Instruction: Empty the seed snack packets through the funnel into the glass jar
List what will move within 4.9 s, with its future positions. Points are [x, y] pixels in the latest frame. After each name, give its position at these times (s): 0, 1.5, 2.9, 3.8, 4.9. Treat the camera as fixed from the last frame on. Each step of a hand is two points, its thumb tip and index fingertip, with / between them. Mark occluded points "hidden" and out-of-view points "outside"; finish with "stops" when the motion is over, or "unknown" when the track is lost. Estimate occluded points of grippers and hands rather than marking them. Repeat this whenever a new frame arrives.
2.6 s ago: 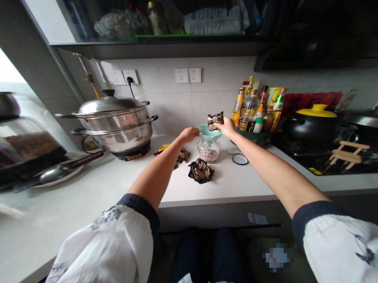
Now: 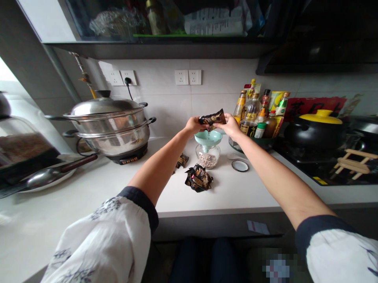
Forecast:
right hand: [213, 125]/[219, 118] [218, 121]/[219, 122] [210, 158]/[218, 147] [209, 160]/[214, 150] [209, 160]/[213, 151]

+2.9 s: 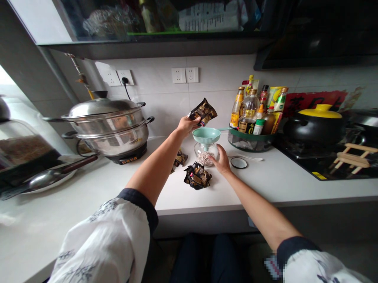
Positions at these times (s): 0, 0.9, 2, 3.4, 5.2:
left hand: [204, 119]/[200, 119] [205, 122]/[201, 120] [204, 119]/[201, 118] [204, 126]/[199, 125] [200, 127]/[198, 127]
right hand: [209, 156]/[217, 144] [208, 158]/[212, 148] [208, 158]/[212, 149] [212, 119]/[217, 119] [215, 118]/[220, 119]

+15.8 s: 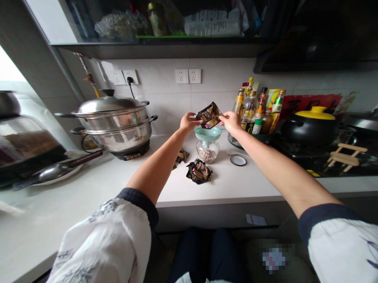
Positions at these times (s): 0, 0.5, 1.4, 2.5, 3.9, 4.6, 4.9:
black and gold snack packet: [209, 116] [213, 113] [204, 161] [216, 165] [229, 150] [225, 145] [226, 147]
bunch of crumpled empty black packets: [199, 171] [199, 171] [199, 171] [216, 173] [227, 155] [223, 149] [224, 150]
left hand: [203, 122]/[196, 116] [194, 127]/[190, 124] [185, 162]/[182, 161] [214, 174]/[208, 163] [206, 169]/[206, 165] stops
right hand: [220, 116]/[222, 117] [222, 117]/[223, 118] [213, 166]/[220, 160] [220, 169]/[223, 164] [231, 153]/[233, 151] [227, 144]/[230, 145] [229, 145]/[232, 145]

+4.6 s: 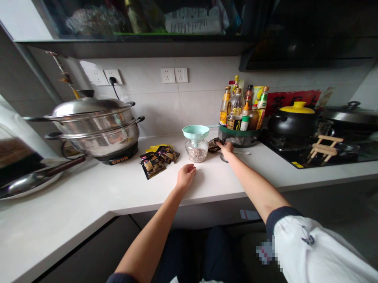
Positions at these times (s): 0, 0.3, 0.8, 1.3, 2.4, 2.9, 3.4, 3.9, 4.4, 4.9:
black and gold snack packet: [169, 154] [169, 154] [169, 154] [170, 157] [171, 157] [187, 162] [195, 154] [204, 135] [204, 123] [204, 120]
left hand: [197, 169]/[195, 165] [196, 169]/[195, 165] [179, 169]/[179, 163] [160, 169]/[164, 165] [162, 170]/[165, 167] [188, 166]/[187, 163] [195, 159]/[192, 163] [196, 134]/[192, 130] [195, 117]/[195, 114] [194, 120]/[194, 116]
right hand: [217, 143]/[220, 143] [219, 143]/[222, 143] [205, 155]/[208, 153] [177, 164]/[176, 158] [180, 166]/[177, 159] [194, 165]/[194, 162] [196, 162]/[198, 159] [207, 137]/[205, 136] [206, 120]/[204, 123] [201, 122]/[205, 120]

